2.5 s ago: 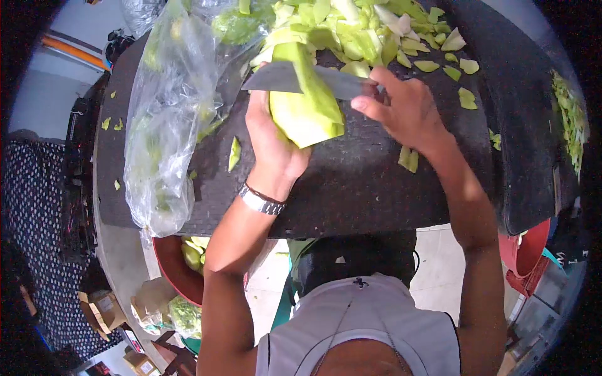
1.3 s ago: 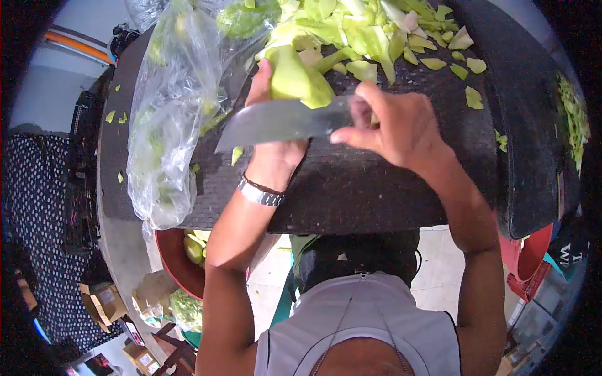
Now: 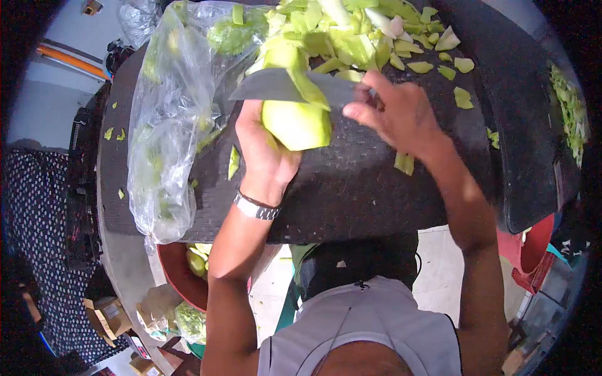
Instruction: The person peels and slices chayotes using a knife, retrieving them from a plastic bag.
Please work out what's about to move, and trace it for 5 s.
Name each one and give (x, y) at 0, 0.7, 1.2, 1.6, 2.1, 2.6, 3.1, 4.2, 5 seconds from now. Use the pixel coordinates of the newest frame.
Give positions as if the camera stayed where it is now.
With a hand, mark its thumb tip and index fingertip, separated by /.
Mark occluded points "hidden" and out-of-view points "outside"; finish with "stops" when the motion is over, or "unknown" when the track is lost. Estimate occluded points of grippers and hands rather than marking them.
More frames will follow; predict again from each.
large knife with red handle: (315, 89) (293, 138) (297, 117) (303, 98) (301, 109) (296, 113) (325, 65) (299, 123) (314, 91)
pale green peeled chayote: (293, 105) (294, 101) (292, 93) (306, 105) (304, 99) (306, 101) (320, 118) (297, 93) (305, 107)
left hand: (257, 84)/(283, 70) (265, 79)/(299, 71) (267, 77)/(291, 71) (273, 82)/(309, 73) (264, 83)/(292, 71) (261, 85)/(293, 74) (281, 84)/(325, 76) (266, 79)/(294, 69) (273, 90)/(306, 75)
right hand: (342, 114)/(368, 98) (324, 155)/(348, 118) (330, 145)/(361, 113) (339, 122)/(366, 104) (338, 131)/(366, 107) (333, 132)/(358, 114) (357, 84)/(380, 74) (333, 142)/(353, 110) (347, 116)/(373, 93)

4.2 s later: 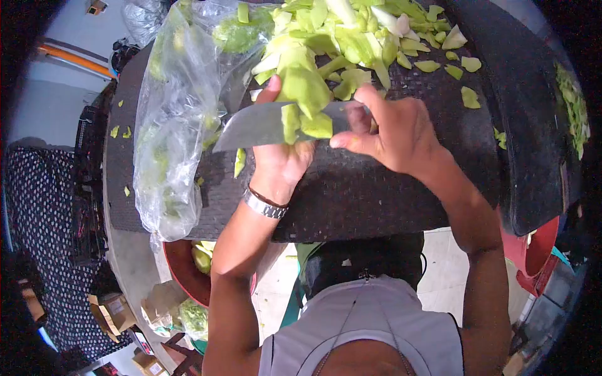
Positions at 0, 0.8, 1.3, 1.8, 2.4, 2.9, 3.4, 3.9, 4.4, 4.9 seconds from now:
large knife with red handle: (306, 122) (321, 90) (363, 26) (298, 98) (297, 135) (334, 73) (355, 39) (288, 128) (295, 126) (311, 99)
pale green peeled chayote: (303, 92) (311, 107) (294, 90) (315, 84) (313, 91) (308, 101) (310, 94) (302, 91) (304, 90) (303, 95)
left hand: (272, 78)/(300, 68) (279, 89)/(312, 75) (255, 73)/(292, 62) (294, 82)/(328, 80) (287, 80)/(324, 71) (280, 86)/(316, 81) (277, 77)/(314, 68) (268, 76)/(313, 75) (266, 74)/(313, 67) (256, 79)/(308, 71)
right hand: (339, 142)/(360, 109) (353, 115)/(379, 93) (390, 56)/(407, 70) (324, 140)/(353, 89) (331, 159)/(361, 120) (352, 104)/(383, 89) (387, 67)/(408, 85) (327, 153)/(352, 115) (333, 149)/(363, 113) (348, 118)/(379, 98)

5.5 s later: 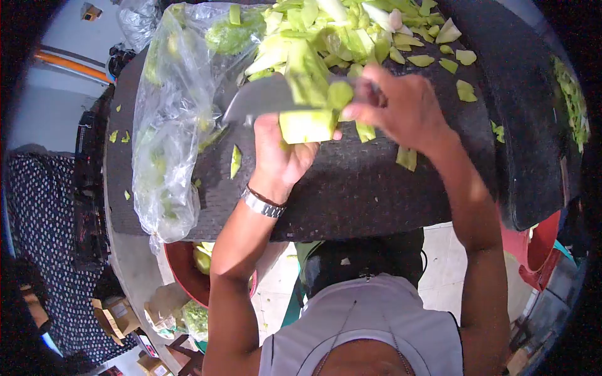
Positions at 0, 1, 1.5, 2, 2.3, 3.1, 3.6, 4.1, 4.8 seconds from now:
large knife with red handle: (306, 94) (319, 76) (314, 77) (296, 100) (282, 148) (311, 96) (309, 88) (362, 24) (276, 144)
pale green peeled chayote: (307, 99) (319, 110) (315, 111) (291, 100) (291, 95) (289, 94) (305, 101) (297, 91) (288, 96)
left hand: (265, 88)/(307, 79) (327, 124)/(319, 74) (325, 118)/(320, 75) (266, 79)/(294, 72) (264, 81)/(295, 72) (250, 78)/(283, 68) (265, 89)/(295, 76) (254, 72)/(293, 59) (255, 82)/(297, 75)
right hand: (339, 122)/(369, 98) (358, 96)/(378, 83) (349, 97)/(373, 83) (335, 130)/(359, 101) (323, 163)/(338, 120) (339, 121)/(369, 94) (342, 112)/(365, 89) (391, 58)/(405, 59) (314, 160)/(331, 118)

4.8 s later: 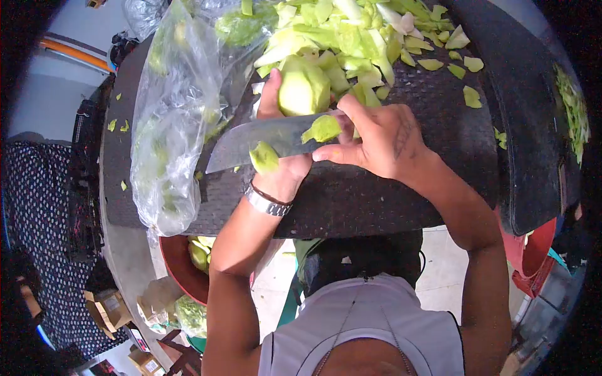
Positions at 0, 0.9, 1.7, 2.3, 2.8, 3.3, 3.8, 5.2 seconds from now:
large knife with red handle: (287, 138) (329, 84) (323, 83) (355, 53) (374, 38) (414, 45) (394, 165) (358, 110)
pale green peeled chayote: (303, 89) (311, 97) (313, 94) (316, 94) (320, 94) (284, 82) (271, 81) (328, 119)
left hand: (270, 72)/(312, 69) (279, 79)/(316, 69) (276, 67)/(312, 62) (284, 67)/(318, 65) (284, 69)/(327, 64) (244, 57)/(286, 44) (230, 64)/(269, 50) (284, 98)/(312, 79)
right hand: (325, 156)/(344, 115) (363, 106)/(380, 84) (356, 109)/(385, 101) (379, 80)/(401, 71) (400, 61)/(415, 69) (430, 60)/(426, 100) (425, 169)/(446, 154) (422, 163)/(370, 160)

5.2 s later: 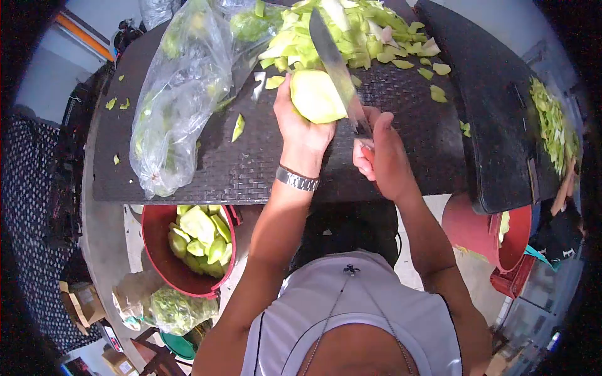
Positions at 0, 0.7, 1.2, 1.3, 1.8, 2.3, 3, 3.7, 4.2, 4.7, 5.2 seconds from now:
large knife with red handle: (340, 80) (346, 92) (345, 90) (345, 90) (347, 96) (360, 147) (379, 147) (376, 145) (403, 99) (450, 41) (327, 71)
pale green peeled chayote: (317, 96) (324, 108) (336, 112) (339, 112) (342, 118) (357, 148) (363, 145) (370, 146) (365, 174) (371, 159) (332, 87)
left hand: (285, 78)/(308, 65) (293, 89)/(320, 78) (305, 84)/(334, 83) (310, 81)/(336, 83) (301, 72)/(329, 79) (342, 157)/(367, 117) (352, 165)/(363, 122) (376, 165)/(370, 117) (367, 188)/(359, 148) (389, 169)/(384, 148) (349, 77)/(332, 53)
right hand: (384, 109)/(348, 121) (369, 133)/(350, 130) (366, 131)/(352, 128) (367, 130)/(355, 129) (365, 136)/(356, 120) (372, 151)/(379, 154) (401, 163)/(419, 160) (398, 151)/(408, 150) (432, 127)/(418, 144) (431, 66)/(429, 62) (347, 89)/(375, 81)

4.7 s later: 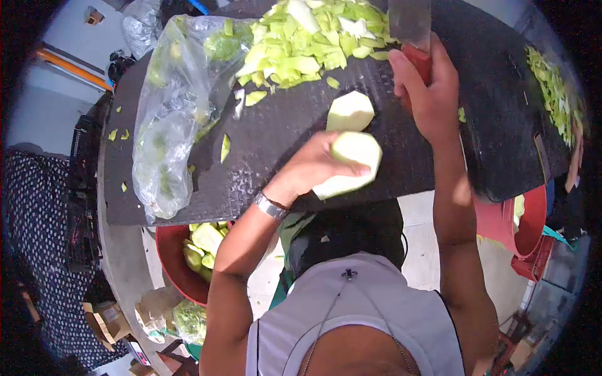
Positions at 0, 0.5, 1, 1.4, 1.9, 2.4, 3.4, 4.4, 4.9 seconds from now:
large knife with red handle: (410, 21) (293, 81) (314, 52) (330, 26) (334, 23) (314, 84) (308, 96) (265, 104) (266, 106)
pale green peeled chayote: (350, 164) (303, 96) (292, 94) (292, 93) (274, 80) (266, 70) (274, 77) (254, 77) (254, 78)
left hand: (368, 173)/(365, 150) (316, 83)/(299, 60) (310, 87)/(305, 73) (277, 63)/(288, 67) (238, 64)/(284, 49) (236, 58)/(259, 42) (248, 61)/(271, 48) (208, 72)/(246, 50) (210, 73)/(245, 52)
right hand: (392, 55)/(393, 50) (314, 97)/(346, 81) (339, 63)/(367, 60) (355, 45)/(377, 58) (360, 45)/(373, 62) (331, 114)/(330, 118) (318, 119)/(315, 128) (291, 137)/(312, 149) (297, 135)/(311, 149)

